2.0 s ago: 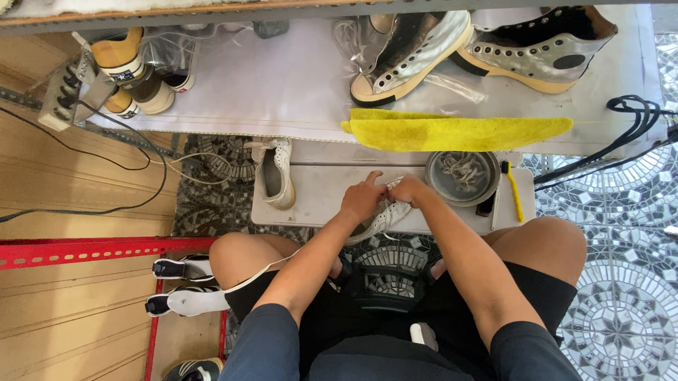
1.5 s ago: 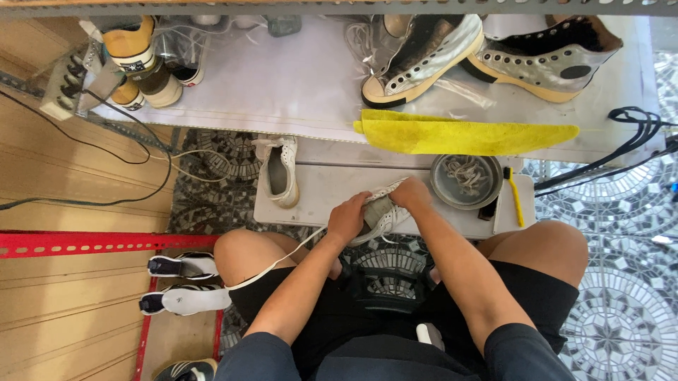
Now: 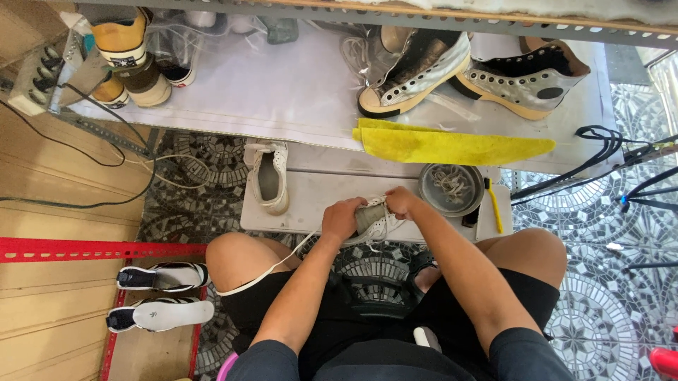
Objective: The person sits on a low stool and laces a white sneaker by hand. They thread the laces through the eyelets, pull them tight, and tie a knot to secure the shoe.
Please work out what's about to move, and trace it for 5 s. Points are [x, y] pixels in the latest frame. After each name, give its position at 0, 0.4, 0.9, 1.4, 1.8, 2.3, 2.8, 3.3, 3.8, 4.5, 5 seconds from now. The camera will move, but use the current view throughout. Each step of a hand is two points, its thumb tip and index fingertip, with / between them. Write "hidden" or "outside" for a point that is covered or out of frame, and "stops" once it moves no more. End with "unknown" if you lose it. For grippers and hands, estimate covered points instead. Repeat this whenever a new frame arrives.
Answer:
white shoelace: [284, 260] [282, 262] [386, 214] [395, 207] [427, 200] [398, 210] [491, 210] [494, 215] [534, 244] [509, 236] [510, 239]
left hand: [351, 211]/[367, 203] [351, 212]/[366, 204] [352, 211]/[368, 203] [352, 212]/[366, 204] [351, 214]/[366, 205] [371, 211]/[381, 205] [379, 213]/[377, 216] [386, 211]/[385, 207] [380, 212]/[384, 212] [384, 212]/[376, 216] [374, 203]/[375, 205]
right hand: [386, 198]/[387, 198] [385, 195]/[396, 198] [390, 191]/[390, 199] [394, 169]/[399, 186] [449, 141]/[452, 166] [498, 241]/[499, 265] [598, 230]/[580, 241] [578, 227]/[556, 245] [599, 259]/[595, 285] [598, 260]/[593, 286] [599, 266]/[596, 295]

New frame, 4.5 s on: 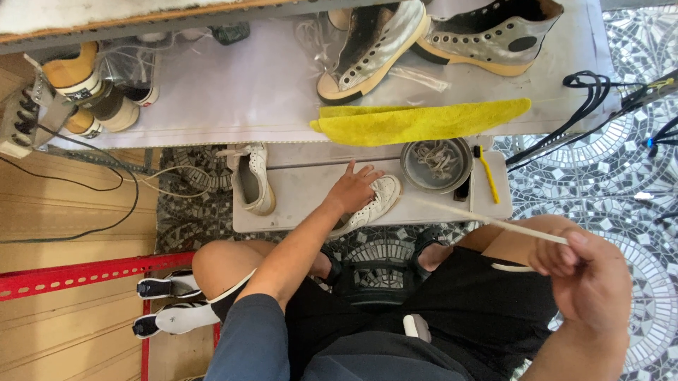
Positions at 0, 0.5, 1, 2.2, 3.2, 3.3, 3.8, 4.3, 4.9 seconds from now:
white low-top sneaker: [370, 205] [369, 205] [369, 207] [361, 200] [363, 198] [359, 201] stops
white shoelace: [477, 217] [476, 221] [473, 224] [465, 225] [441, 236] [440, 236] [432, 236] [465, 221] [390, 259]
left hand: [369, 199]/[362, 204] [361, 190]/[363, 192] [361, 192]/[359, 197] [362, 185]/[364, 188] [357, 187]/[356, 186] [359, 184]/[358, 177] [353, 177]/[350, 182] [347, 169]/[344, 178] [346, 195]/[344, 196]
right hand: [571, 236]/[569, 264] [570, 242]/[570, 274] [576, 248]/[575, 281] [560, 257]/[559, 281] [534, 274]/[531, 299] [535, 281]/[533, 305] [522, 262]/[519, 283] [597, 271]/[591, 290] [426, 292]/[431, 298]

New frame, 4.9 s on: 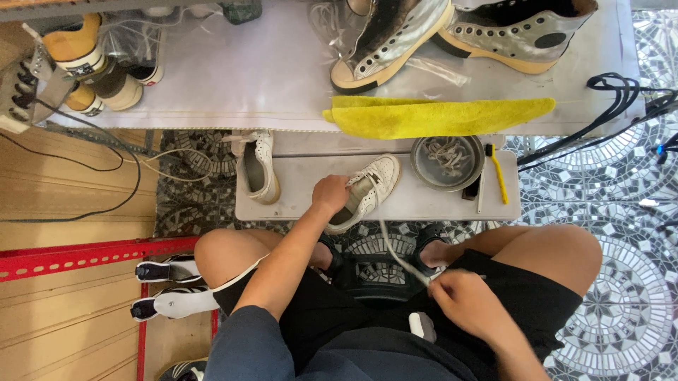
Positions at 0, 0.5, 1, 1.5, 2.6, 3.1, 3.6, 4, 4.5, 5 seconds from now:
white low-top sneaker: [362, 194] [391, 231] [404, 242] [403, 273] [400, 237] [400, 236] [396, 237] [400, 234] [406, 238] [396, 241]
white shoelace: [394, 254] [313, 233] [351, 229] [344, 242] [297, 231] [298, 237] [299, 242] [300, 241] [387, 237] [386, 241]
left hand: [350, 187]/[347, 187] [353, 240]/[361, 219] [347, 263]/[359, 238] [347, 281]/[374, 252] [395, 246]/[392, 247] [395, 249]/[396, 250] [392, 225]/[390, 242] [383, 231]/[383, 245] [382, 237]/[375, 235] [378, 237]/[370, 237]
right hand: [429, 289]/[434, 295] [400, 234]/[443, 199] [414, 258]/[427, 250] [432, 248]/[439, 250] [434, 256]/[454, 233] [430, 252]/[453, 228] [420, 244]/[445, 224] [426, 241]/[449, 221] [422, 230]/[438, 208] [412, 226]/[422, 205]

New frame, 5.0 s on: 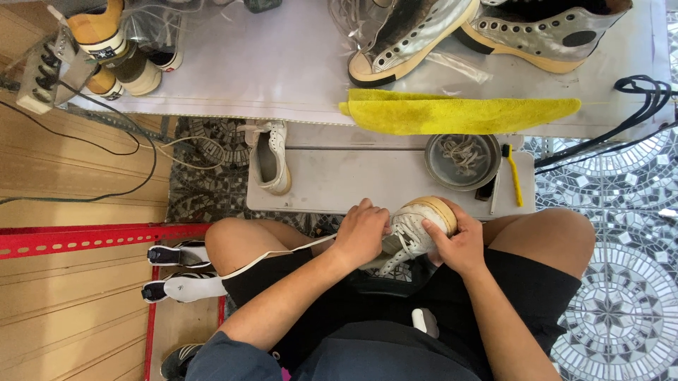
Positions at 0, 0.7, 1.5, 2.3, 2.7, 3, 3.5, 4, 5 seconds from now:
white low-top sneaker: [408, 236] [399, 239] [412, 226] [425, 209] [386, 200] [373, 189] stops
white shoelace: [398, 235] [391, 235] [362, 190] [307, 160] [378, 187] [378, 187] [369, 194] stops
left hand: [390, 231]/[382, 230] [382, 237]/[381, 228] [313, 177]/[315, 182] [183, 128]/[175, 130] [352, 224]/[345, 201] [358, 205]/[348, 199] [362, 202]/[351, 201] [364, 199]/[354, 196] [365, 198]/[361, 190]
right hand: [425, 221]/[436, 201] [416, 221]/[426, 201] [459, 194]/[459, 189] [483, 192]/[482, 191] [429, 173]/[432, 179] [408, 163]/[408, 170] [373, 194]/[388, 206] [371, 208]/[372, 211] [373, 195]/[375, 202]

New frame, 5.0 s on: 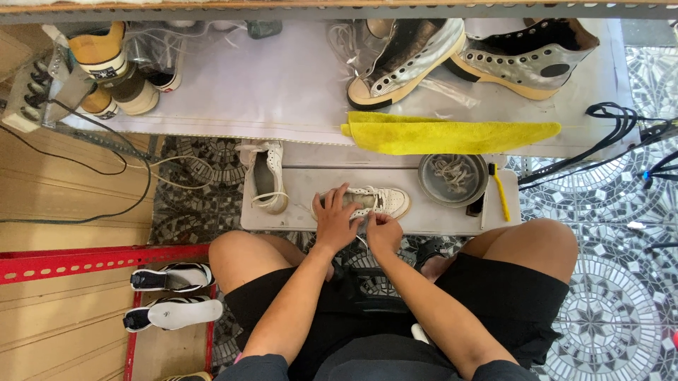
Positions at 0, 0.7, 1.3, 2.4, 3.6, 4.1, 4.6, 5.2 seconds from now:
white shoelace: [372, 212] [381, 208] [449, 231] [501, 263] hidden hidden [486, 255] [440, 242]
left hand: [362, 216]/[358, 208] [365, 216]/[364, 209] [379, 202]/[371, 214] [381, 205]/[366, 210] [377, 210]/[373, 207] [378, 216]/[374, 213] [369, 219]/[371, 220] [368, 225]/[368, 214]
right hand: [369, 213]/[370, 219] [392, 218]/[392, 223] [515, 260]/[502, 286] [538, 290]/[521, 316] unknown

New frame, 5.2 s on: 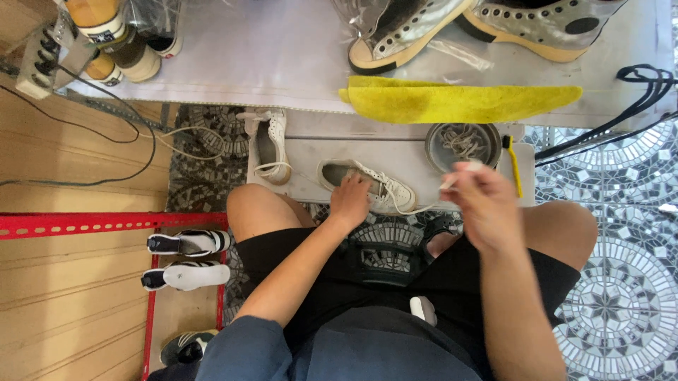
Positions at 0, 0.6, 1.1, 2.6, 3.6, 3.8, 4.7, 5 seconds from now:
white shoelace: [411, 211] [392, 181] [383, 178] [392, 188] stops
left hand: [369, 198]/[370, 186] [381, 202]/[374, 194] [380, 197]/[371, 196] [381, 197]/[376, 201] [384, 203]/[380, 202] [381, 201]/[380, 204] [380, 196]/[378, 194] [376, 191]/[353, 163]
right hand: [461, 175]/[460, 165] [386, 187]/[390, 188] [380, 189]/[384, 187] [389, 200]/[392, 206] stops

